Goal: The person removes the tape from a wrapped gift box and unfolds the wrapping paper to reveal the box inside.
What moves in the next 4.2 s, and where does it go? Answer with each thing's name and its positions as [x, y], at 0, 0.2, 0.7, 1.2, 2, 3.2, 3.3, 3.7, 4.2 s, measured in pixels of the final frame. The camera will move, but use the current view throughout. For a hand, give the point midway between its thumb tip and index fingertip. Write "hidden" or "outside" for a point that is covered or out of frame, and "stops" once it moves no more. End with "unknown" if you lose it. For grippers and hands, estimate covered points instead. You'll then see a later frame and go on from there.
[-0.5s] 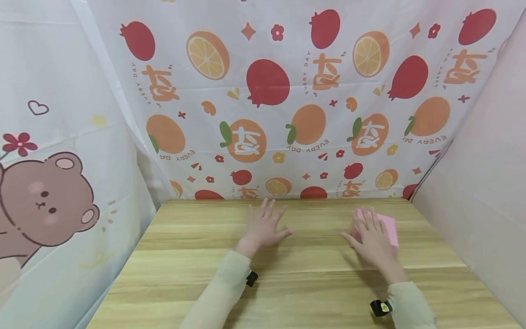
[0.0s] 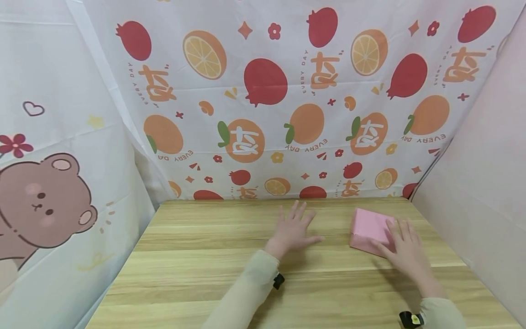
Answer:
gift box wrapped in pink paper: [372, 231] [372, 231] [372, 231] [374, 230] [373, 231] [355, 237] [354, 237] [346, 238] [334, 238]
pink wrapping paper: [372, 231] [372, 231] [372, 231] [374, 230] [373, 231] [355, 237] [354, 237] [346, 238] [334, 238]
right hand: [370, 231] [376, 234] [380, 240] [374, 242] [369, 244] [354, 246] [352, 246] [344, 247] [333, 246]

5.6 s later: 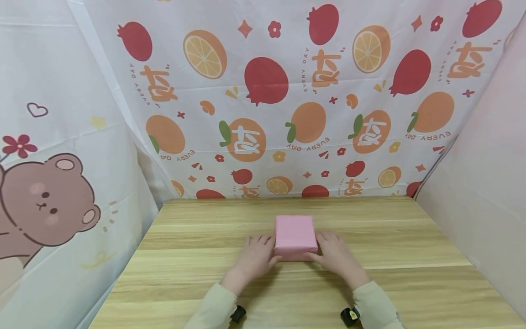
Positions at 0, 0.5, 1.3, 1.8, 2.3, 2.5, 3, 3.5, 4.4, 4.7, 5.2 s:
gift box wrapped in pink paper: [295, 238] [289, 239] [289, 239] [290, 239] [288, 231] [287, 230] [290, 225] [290, 227] [287, 232] stops
pink wrapping paper: [295, 238] [289, 239] [289, 239] [290, 239] [288, 231] [287, 230] [290, 225] [290, 227] [287, 232] stops
left hand: [265, 248] [259, 250] [253, 229] [259, 230] [257, 223] [255, 222] [257, 225] [258, 225] [257, 242] stops
right hand: [296, 245] [289, 245] [291, 230] [290, 229] [290, 222] [291, 219] [296, 220] [294, 222] [291, 240] stops

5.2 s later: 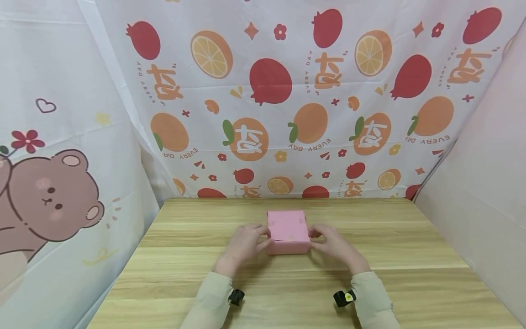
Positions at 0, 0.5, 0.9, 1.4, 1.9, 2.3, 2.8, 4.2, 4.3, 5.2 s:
right hand: [293, 240] [290, 225] [289, 223] [289, 222] [290, 223] [294, 225] [299, 227] [315, 228] [316, 228] [310, 221]

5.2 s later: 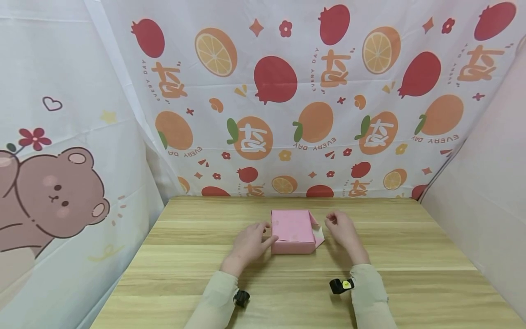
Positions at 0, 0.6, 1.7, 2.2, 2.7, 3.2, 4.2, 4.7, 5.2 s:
left hand: [261, 233] [262, 229] [264, 241] [264, 239] [263, 240] [263, 239] [265, 240] [264, 240] [260, 244]
right hand: [314, 220] [305, 219] [287, 228] [287, 227] [291, 225] [295, 226] [301, 229] stops

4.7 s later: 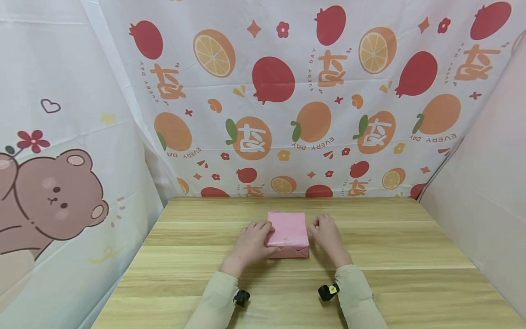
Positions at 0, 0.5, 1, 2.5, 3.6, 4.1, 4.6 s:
right hand: [300, 228] [299, 226] [298, 224] [288, 227] [292, 223] [300, 223] [302, 225]

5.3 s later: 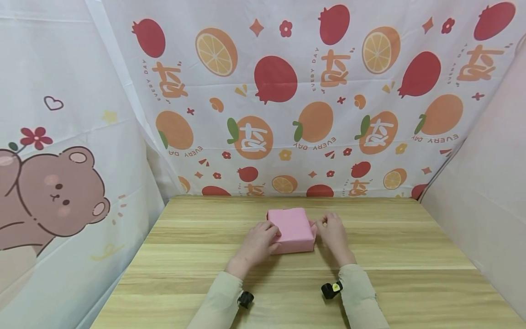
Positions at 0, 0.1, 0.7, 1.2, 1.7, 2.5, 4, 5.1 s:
pink wrapping paper: [291, 230] [291, 230] [293, 230] [293, 230] [290, 229] [290, 229] [293, 259] [293, 268]
left hand: [267, 241] [266, 240] [266, 238] [266, 231] [261, 212] [263, 209] [260, 289] [265, 295]
right hand: [307, 224] [308, 224] [319, 229] [320, 225] [300, 212] [290, 210] [312, 283] [297, 291]

